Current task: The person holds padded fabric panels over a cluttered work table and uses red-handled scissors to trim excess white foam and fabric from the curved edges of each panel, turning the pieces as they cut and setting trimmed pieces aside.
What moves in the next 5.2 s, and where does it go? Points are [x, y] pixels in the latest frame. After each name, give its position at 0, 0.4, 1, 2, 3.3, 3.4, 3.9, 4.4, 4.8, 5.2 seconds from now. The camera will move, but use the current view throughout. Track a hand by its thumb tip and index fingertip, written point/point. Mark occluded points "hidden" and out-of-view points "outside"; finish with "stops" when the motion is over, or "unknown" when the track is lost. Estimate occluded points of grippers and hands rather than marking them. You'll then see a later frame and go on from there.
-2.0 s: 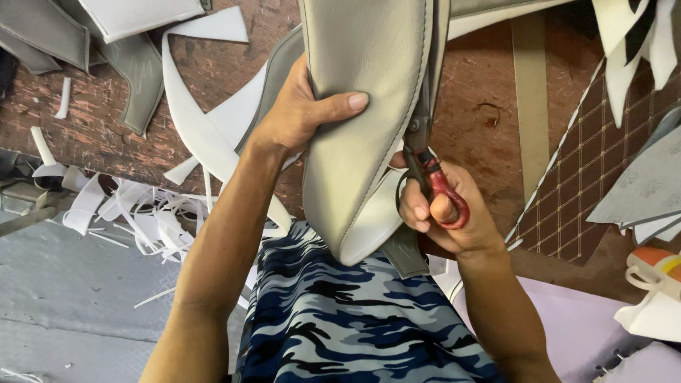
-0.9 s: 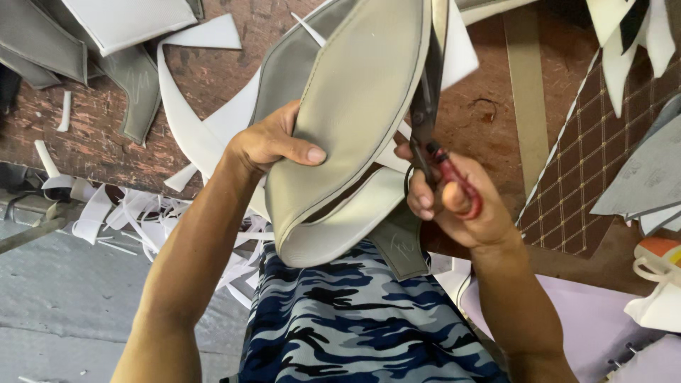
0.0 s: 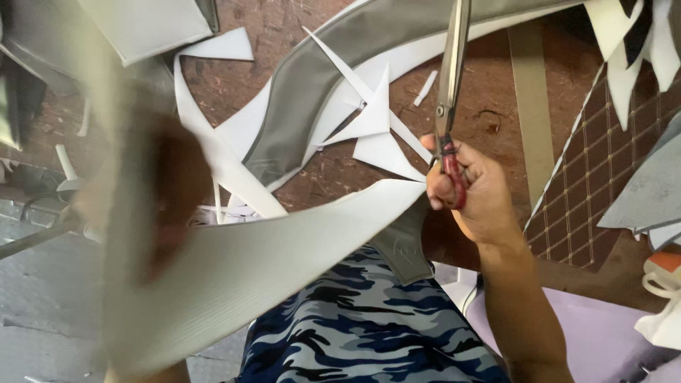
red-handled scissors: [445, 119] [437, 123] [454, 129] [332, 178] [416, 205] [415, 207] [409, 201] [411, 204] [411, 199] [408, 208]
grey foam-backed fabric panel: [160, 255] [25, 64] [103, 62] stops
long curved grey foam-backed panel: [356, 37] [356, 37] [390, 24] [240, 23] [324, 82] [325, 82] [327, 83] [337, 96] [339, 100] [334, 104]
left hand: [135, 243]/[228, 156] [83, 16]/outside [315, 84]/[305, 20] outside [268, 43]/[256, 26] [268, 42]/[254, 26] [270, 44]/[258, 30] [287, 65]/[275, 47] [295, 76]/[283, 55] [289, 82]/[277, 59]
right hand: [435, 179]/[427, 147] [417, 173]/[420, 149] [419, 170]/[436, 147] [336, 237]/[323, 185] [419, 259]/[403, 215] [416, 259]/[403, 216] [413, 259]/[402, 225] [420, 253]/[398, 220] [422, 249]/[394, 215] [409, 257]/[394, 225]

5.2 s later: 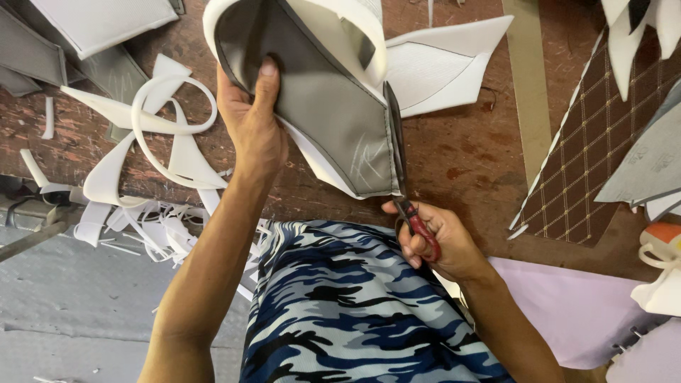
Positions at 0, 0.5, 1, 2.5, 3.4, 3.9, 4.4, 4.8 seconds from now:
red-handled scissors: [402, 194] [394, 199] [389, 194] [378, 169] [390, 189] [379, 179] [381, 175] [388, 170]
long curved grey foam-backed panel: [317, 90] [303, 99] [306, 100] [351, 110] [325, 93] [330, 108] [339, 109] [355, 109]
left hand: [268, 67]/[253, 42] [268, 71]/[258, 39] [275, 74]/[269, 44] [331, 91]/[368, 47] [324, 83]/[274, 22] [337, 126]/[324, 72] [348, 139]/[336, 87] [362, 148]/[351, 96]
right hand: [406, 244]/[389, 211] [427, 250]/[388, 221] [414, 256]/[388, 219] [382, 206]/[378, 200] [398, 219]/[390, 221] [389, 200]/[366, 199] [392, 199]/[363, 195] [395, 196]/[367, 181]

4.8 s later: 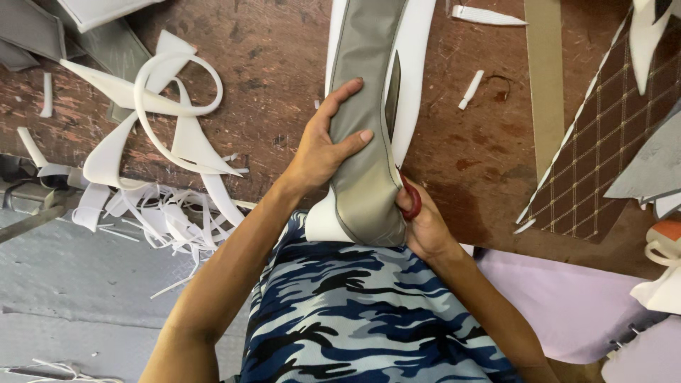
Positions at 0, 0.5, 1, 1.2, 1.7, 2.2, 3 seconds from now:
red-handled scissors: [396, 160] [399, 93] [413, 79] [420, 110] [436, 94] [447, 64] [461, 40]
long curved grey foam-backed panel: [364, 96] [373, 102] [380, 103] [387, 106] [397, 105] [399, 100] [402, 96]
left hand: [371, 137]/[361, 82] [378, 144]/[373, 96] [386, 155]/[382, 107] [389, 167]/[389, 121] [394, 190]/[396, 138] [393, 203]/[394, 150] [388, 206]/[389, 151]
right hand: [403, 187]/[373, 171] [393, 182]/[377, 166] [383, 172]/[369, 152] [399, 155]/[387, 135] [429, 123]/[399, 111] [453, 98]/[430, 103] [471, 82]/[433, 56]

